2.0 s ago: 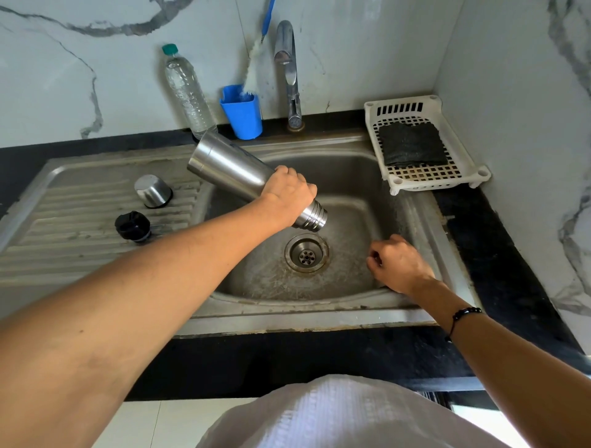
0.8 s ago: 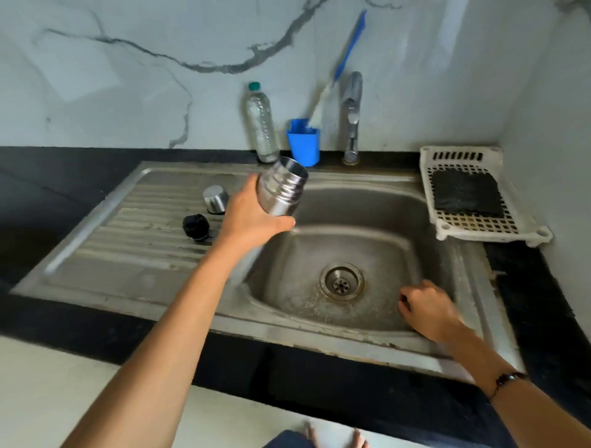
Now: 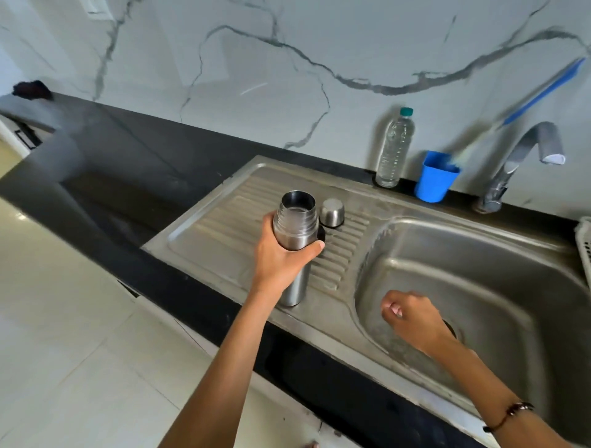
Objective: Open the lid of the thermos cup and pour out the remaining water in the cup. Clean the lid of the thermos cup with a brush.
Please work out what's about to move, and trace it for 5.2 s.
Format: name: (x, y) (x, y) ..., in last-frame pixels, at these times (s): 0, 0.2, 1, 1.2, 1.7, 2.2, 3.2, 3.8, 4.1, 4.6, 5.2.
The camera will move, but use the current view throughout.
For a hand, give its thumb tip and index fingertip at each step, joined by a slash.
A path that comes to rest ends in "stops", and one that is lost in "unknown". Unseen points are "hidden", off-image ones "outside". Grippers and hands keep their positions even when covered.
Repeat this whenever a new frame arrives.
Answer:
stainless steel thermos flask: (295, 249) (289, 249) (279, 248) stops
steel thermos cup lid: (332, 212) (332, 212) (332, 212) (332, 212) (332, 212) (332, 212) (332, 212) (332, 212) (332, 212) (341, 200) (419, 253)
blue and white bottle brush: (494, 127) (494, 127) (494, 127) (494, 127) (494, 127) (501, 124) (526, 118) (565, 245) (502, 298) (498, 288) (530, 309)
left hand: (323, 245)/(291, 213) (315, 242)/(283, 214) (305, 253)/(254, 221) (275, 269)/(256, 263) (401, 268)/(399, 278) (438, 153)/(442, 161) (429, 185)/(429, 192) (405, 239)/(400, 231) (355, 214)/(355, 199) (348, 200)/(339, 191) (415, 239)/(418, 243)
right hand: (386, 307)/(382, 307) (382, 304)/(377, 305) (360, 299)/(356, 304) (359, 297)/(356, 301) (412, 284)/(409, 287) (460, 140)/(451, 129) (488, 127)/(471, 130) (508, 219)/(499, 183) (459, 271)/(454, 239) (456, 261)/(460, 232) (474, 281)/(451, 240)

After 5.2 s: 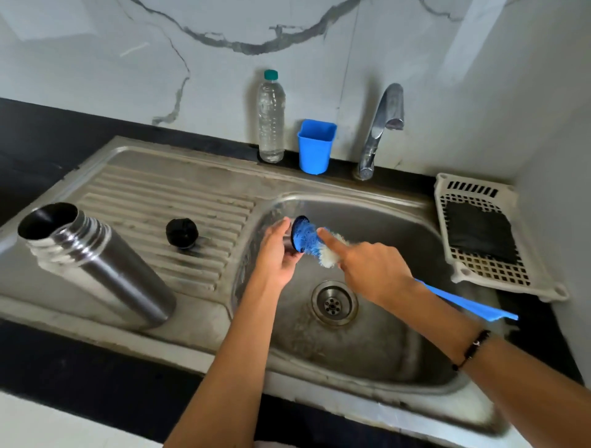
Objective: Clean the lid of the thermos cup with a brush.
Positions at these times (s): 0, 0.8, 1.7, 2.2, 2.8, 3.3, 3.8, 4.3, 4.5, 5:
steel thermos cup lid: (295, 235) (309, 243) (301, 232) (285, 225) (291, 232) (293, 229) (293, 221) (282, 220) (292, 229) (293, 225)
blue and white bottle brush: (392, 274) (368, 284) (341, 264) (354, 296) (355, 298) (363, 296) (361, 318) (348, 309) (346, 277) (351, 291)
left hand: (290, 220)/(293, 225) (307, 223)/(311, 229) (284, 213)/(297, 226) (266, 206)/(296, 212) (271, 208)/(292, 214) (274, 207)/(294, 211) (277, 199)/(300, 206) (270, 202)/(290, 203) (255, 202)/(282, 217) (271, 206)/(289, 219)
right hand: (343, 257)/(318, 219) (343, 278)/(334, 254) (340, 261)/(337, 260) (315, 261)/(314, 268) (326, 265)/(329, 273) (328, 260)/(332, 270) (324, 257)/(323, 272) (314, 255)/(316, 269) (330, 257)/(340, 262) (327, 255)/(332, 265)

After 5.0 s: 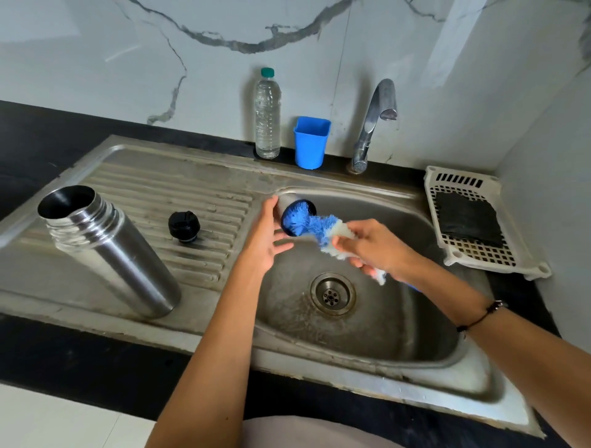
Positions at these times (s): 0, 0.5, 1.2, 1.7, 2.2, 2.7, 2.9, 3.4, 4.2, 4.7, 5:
steel thermos cup lid: (295, 213) (292, 212) (285, 218) (295, 217) (291, 224) (287, 232) (277, 234) (289, 216) (287, 202) (283, 201) (282, 199)
blue and white bottle brush: (360, 256) (369, 271) (374, 255) (362, 255) (355, 259) (358, 273) (363, 258) (364, 265) (349, 257) (357, 256) (360, 256)
left hand: (273, 195)/(290, 209) (270, 196)/(301, 205) (257, 189)/(273, 207) (268, 196)/(282, 211) (267, 207)/(286, 217) (278, 212)/(292, 214) (267, 212)/(278, 220) (270, 203)/(294, 203) (271, 192)/(288, 189) (271, 182)/(286, 187) (269, 189)/(282, 191)
right hand: (329, 239)/(334, 249) (325, 240)/(326, 253) (328, 242)/(336, 235) (331, 243)/(342, 249) (327, 249)/(332, 256) (324, 258)/(335, 269) (335, 246)/(343, 255) (332, 251)/(337, 203) (327, 236)/(330, 198) (336, 228)/(338, 190) (340, 227)/(344, 190)

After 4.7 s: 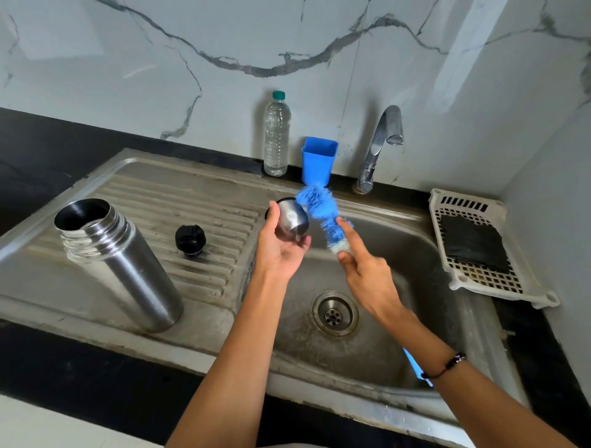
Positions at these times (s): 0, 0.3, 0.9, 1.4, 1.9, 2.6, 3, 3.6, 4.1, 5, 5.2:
blue and white bottle brush: (362, 277) (365, 277) (367, 277) (356, 281) (365, 278) (350, 285) (370, 282) (363, 287) (355, 285) (357, 280) (369, 277)
left hand: (279, 200)/(293, 205) (276, 207)/(289, 209) (278, 211)/(293, 212) (279, 200)/(301, 203) (285, 208)/(295, 210) (286, 210)/(299, 208) (282, 205)/(301, 208) (285, 216)/(299, 217) (282, 207)/(304, 211) (280, 211)/(294, 219) (277, 207)/(295, 213)
right hand: (341, 248)/(344, 211) (346, 247)/(351, 211) (349, 249)/(357, 211) (333, 258)/(337, 218) (342, 252)/(350, 212) (329, 262)/(335, 223) (350, 250)/(358, 214) (343, 254)/(352, 217) (336, 265)/(340, 226) (337, 258)/(334, 222) (347, 253)/(350, 218)

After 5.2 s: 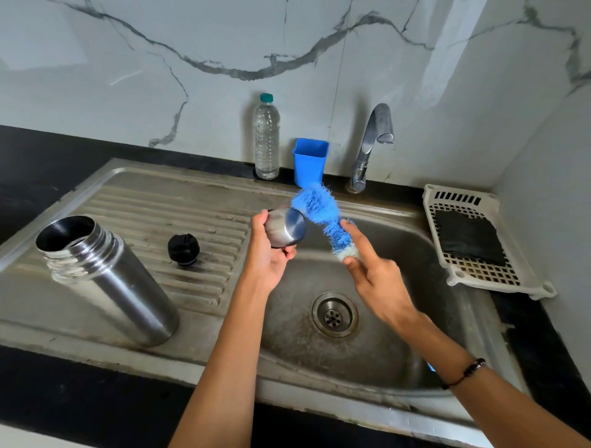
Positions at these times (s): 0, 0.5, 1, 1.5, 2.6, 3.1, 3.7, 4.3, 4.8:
steel thermos cup lid: (284, 227) (277, 225) (277, 231) (286, 239) (288, 232) (276, 234) (284, 245) (288, 242) (289, 236)
blue and white bottle brush: (367, 279) (358, 288) (351, 282) (362, 278) (371, 289) (349, 288) (351, 287) (362, 281) (372, 287)
left hand: (270, 211)/(288, 217) (262, 213)/(288, 221) (265, 214)/(288, 219) (280, 224)/(282, 219) (270, 223)/(276, 230) (272, 235)/(283, 225) (277, 233)/(282, 226) (282, 223)/(288, 224) (276, 233)/(284, 230)
right hand: (343, 255)/(345, 220) (338, 267)/(340, 230) (328, 265)/(326, 227) (339, 259)/(336, 220) (341, 257)/(341, 219) (327, 271)/(323, 230) (333, 268)/(326, 228) (341, 264)/(334, 225) (345, 257)/(340, 224)

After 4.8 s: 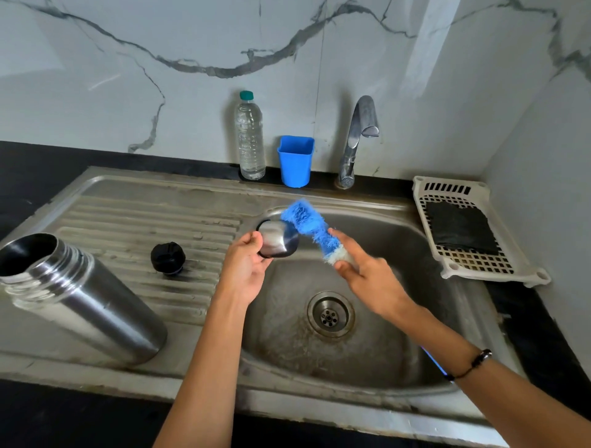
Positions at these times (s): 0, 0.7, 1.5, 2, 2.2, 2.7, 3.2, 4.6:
steel thermos cup lid: (277, 238) (260, 225) (270, 244) (265, 241) (252, 232) (227, 222) (218, 224) (215, 225)
blue and white bottle brush: (365, 286) (337, 304) (336, 287) (330, 292) (307, 275) (295, 260) (290, 260) (336, 145)
black thermos stopper: (168, 258) (168, 258) (168, 258) (168, 258) (168, 258) (168, 258) (168, 258) (281, 173)
left hand: (264, 236)/(271, 232) (262, 231)/(264, 227) (244, 215)/(268, 222) (247, 229)/(263, 228) (234, 222)/(255, 218) (243, 222)/(212, 214) (232, 230)/(198, 210) (290, 171)/(279, 159)
right hand: (336, 257)/(329, 223) (310, 274)/(304, 237) (314, 267)/(308, 228) (305, 260)/(299, 223) (285, 246)/(280, 212) (273, 233)/(271, 206) (268, 236)/(265, 208) (309, 146)/(309, 151)

